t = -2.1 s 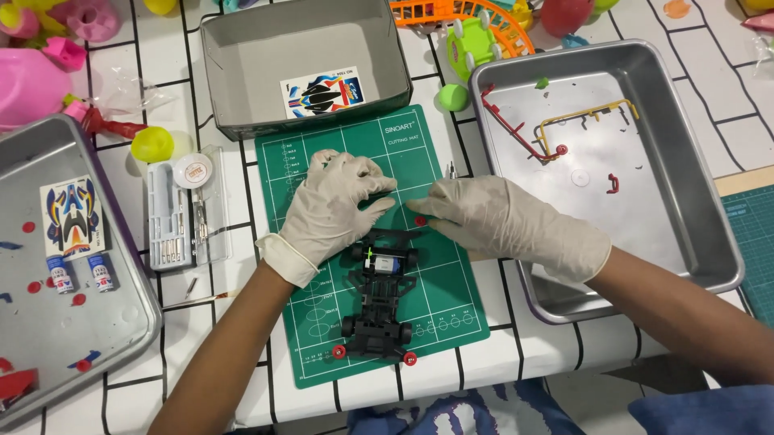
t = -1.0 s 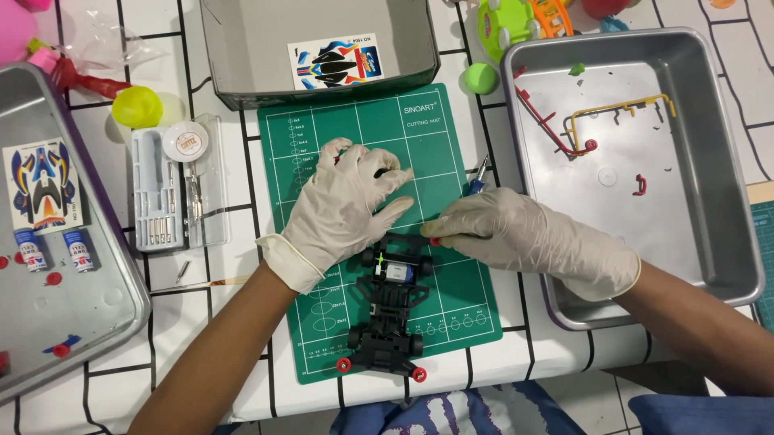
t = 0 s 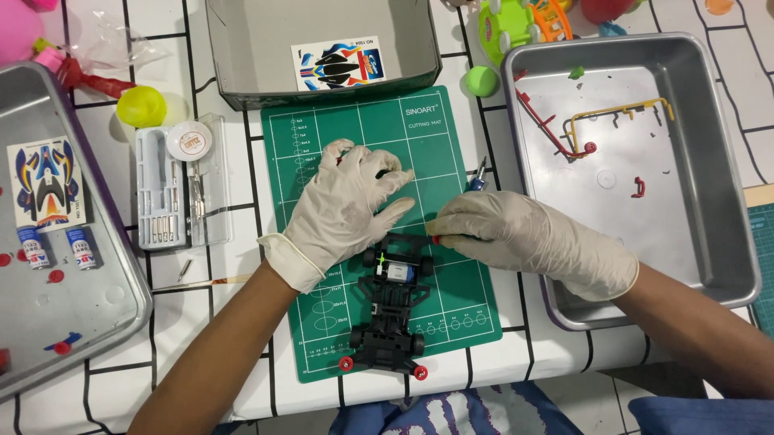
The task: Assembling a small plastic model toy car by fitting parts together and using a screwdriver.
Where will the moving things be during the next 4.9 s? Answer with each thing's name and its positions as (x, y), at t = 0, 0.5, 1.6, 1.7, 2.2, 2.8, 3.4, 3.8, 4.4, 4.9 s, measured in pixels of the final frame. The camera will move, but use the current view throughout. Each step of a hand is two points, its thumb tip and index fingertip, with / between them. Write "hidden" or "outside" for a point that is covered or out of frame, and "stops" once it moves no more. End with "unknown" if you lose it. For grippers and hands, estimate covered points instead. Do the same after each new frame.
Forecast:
left hand: (426, 196)/(397, 185) (417, 195)/(397, 182) (401, 170)/(393, 154) (395, 169)/(392, 149) (407, 182)/(404, 156) (429, 211)/(424, 208) (434, 207)/(432, 211) (436, 235)/(414, 197) (430, 273)/(402, 223) (427, 287)/(400, 235)
right hand: (443, 240)/(427, 224) (442, 251)/(428, 225) (438, 184)/(422, 153) (420, 173)/(403, 148) (403, 185)/(397, 149) (421, 208)/(419, 174) (425, 208)/(428, 173) (448, 217)/(450, 187) (446, 241)/(435, 224) (445, 236)/(434, 222)

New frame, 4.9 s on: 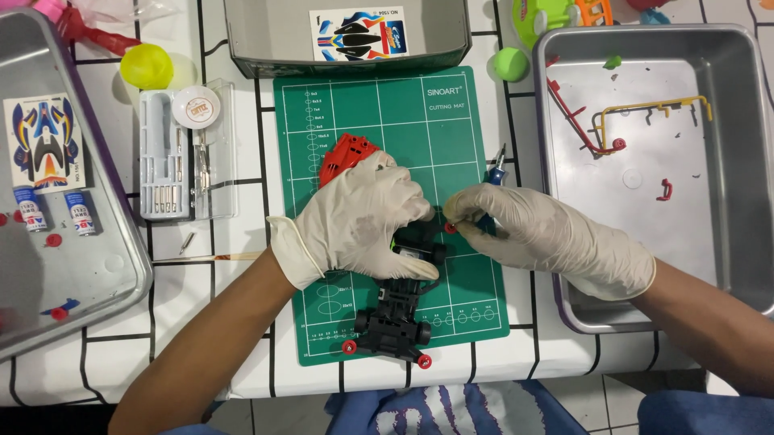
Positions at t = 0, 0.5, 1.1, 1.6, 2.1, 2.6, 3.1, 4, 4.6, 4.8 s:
left hand: (439, 278)/(415, 222) (434, 290)/(404, 223) (432, 294)/(419, 219) (430, 297)/(415, 224) (430, 289)/(414, 226) (438, 282)/(409, 228) (428, 288)/(415, 226) stops
right hand: (461, 225)/(451, 211) (462, 229)/(452, 215) (458, 232)/(448, 216) (459, 233)/(446, 219) (458, 230)/(447, 229) (462, 238)/(449, 229) (467, 250)/(454, 232) (460, 236)/(452, 233) (458, 244)/(446, 227) (455, 244)/(443, 228)

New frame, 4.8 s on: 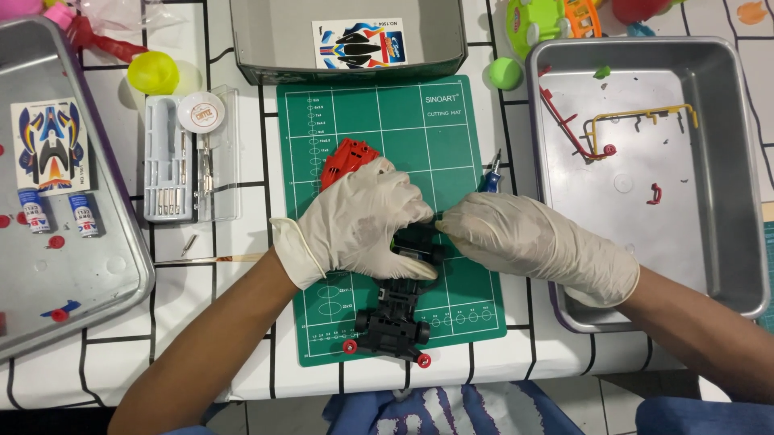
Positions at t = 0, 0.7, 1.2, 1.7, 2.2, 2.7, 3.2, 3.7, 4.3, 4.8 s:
blue screwdriver: (491, 180) (491, 180) (491, 180) (491, 180) (484, 202) (490, 198) (484, 205) (481, 210) (489, 205) (488, 206)
left hand: (430, 283)/(411, 226) (429, 289)/(425, 220) (436, 283)/(409, 225) (431, 283)/(412, 226) (438, 283)/(425, 218) (438, 281)/(421, 229) (429, 287)/(419, 229) (429, 294)/(424, 228) (432, 285)/(412, 227) (441, 281)/(414, 227)
right hand: (452, 245)/(441, 229) (449, 240)/(437, 230) (442, 242)/(440, 219) (452, 240)/(437, 212) (481, 221)/(470, 204) (492, 204)/(481, 177) (485, 208)/(477, 188) (464, 222)/(465, 199) (471, 226)/(467, 207) (479, 228)/(453, 198)

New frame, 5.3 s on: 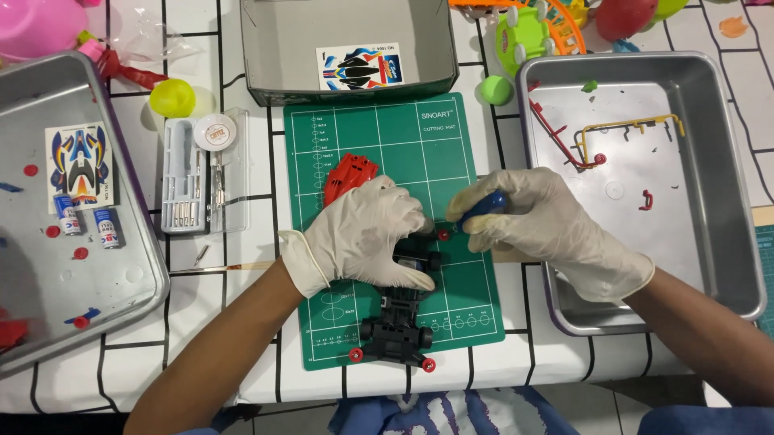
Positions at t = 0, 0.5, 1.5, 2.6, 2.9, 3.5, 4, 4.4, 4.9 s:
blue screwdriver: (481, 209) (484, 208) (462, 189) (469, 198) stops
small red roller: (600, 158) (600, 158) (600, 158) (600, 158) (600, 158) (524, 180) (451, 201) (385, 219) (374, 226)
yellow plastic sprue: (629, 123) (629, 123) (629, 123) (626, 125) (596, 141) (576, 147) stops
left hand: (428, 295)/(412, 237) (427, 295)/(415, 235) (437, 231)/(423, 190) (396, 175)/(379, 136) (402, 176)/(383, 138) (398, 174)/(380, 147) (385, 169)/(378, 139) (382, 179)/(375, 144) (381, 177)/(375, 146)
right hand: (469, 229)/(459, 209) (466, 232)/(454, 200) (459, 199)/(471, 188) (652, 147)/(638, 131) (639, 161)/(628, 146) (602, 161)/(612, 158) (549, 189)/(553, 174) (385, 230)/(372, 206) (371, 232)/(367, 221)

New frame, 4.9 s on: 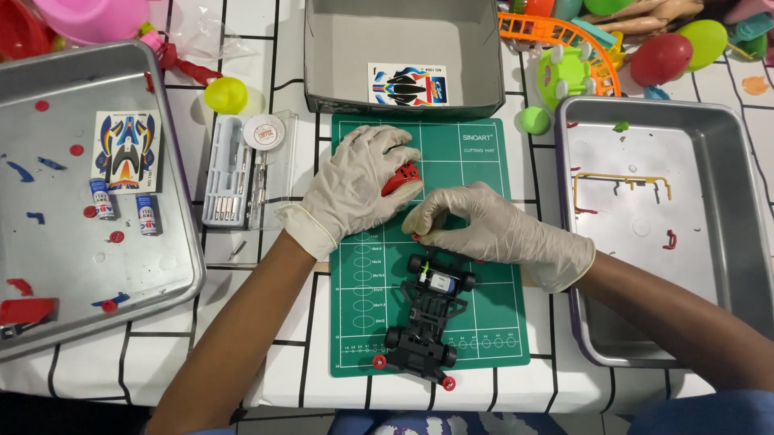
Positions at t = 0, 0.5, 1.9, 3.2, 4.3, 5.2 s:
right hand: (413, 243)/(412, 231) (414, 242)/(414, 233) (474, 199)/(451, 208) (612, 234)/(599, 215) (414, 235)/(409, 223) (415, 238)/(412, 230)

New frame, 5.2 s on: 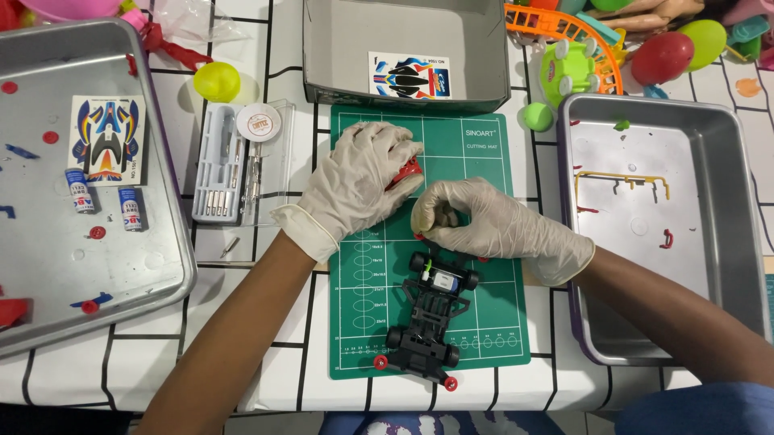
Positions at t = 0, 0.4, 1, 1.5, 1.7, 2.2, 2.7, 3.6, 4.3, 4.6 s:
blue screwdriver: (513, 223) (513, 223) (513, 223) (513, 223) (513, 223) (513, 223) (513, 223) (513, 223) (495, 176) (491, 186)
left hand: (422, 183)/(417, 151) (421, 181)/(417, 151) (420, 180)/(416, 151) (420, 182)/(417, 150) (419, 182)/(416, 150) (420, 181)/(417, 151) (420, 182)/(417, 152) (425, 182)/(423, 142) (446, 258)/(448, 225) (422, 253)/(440, 231)
right hand: (422, 235)/(419, 227) (422, 237)/(419, 231) (422, 242)/(421, 236) (426, 237)/(420, 238) (427, 234)/(423, 236) (427, 232)/(422, 236) (428, 231)/(420, 235) (522, 191)/(494, 169) (487, 191)/(490, 175) (501, 162)/(487, 142)

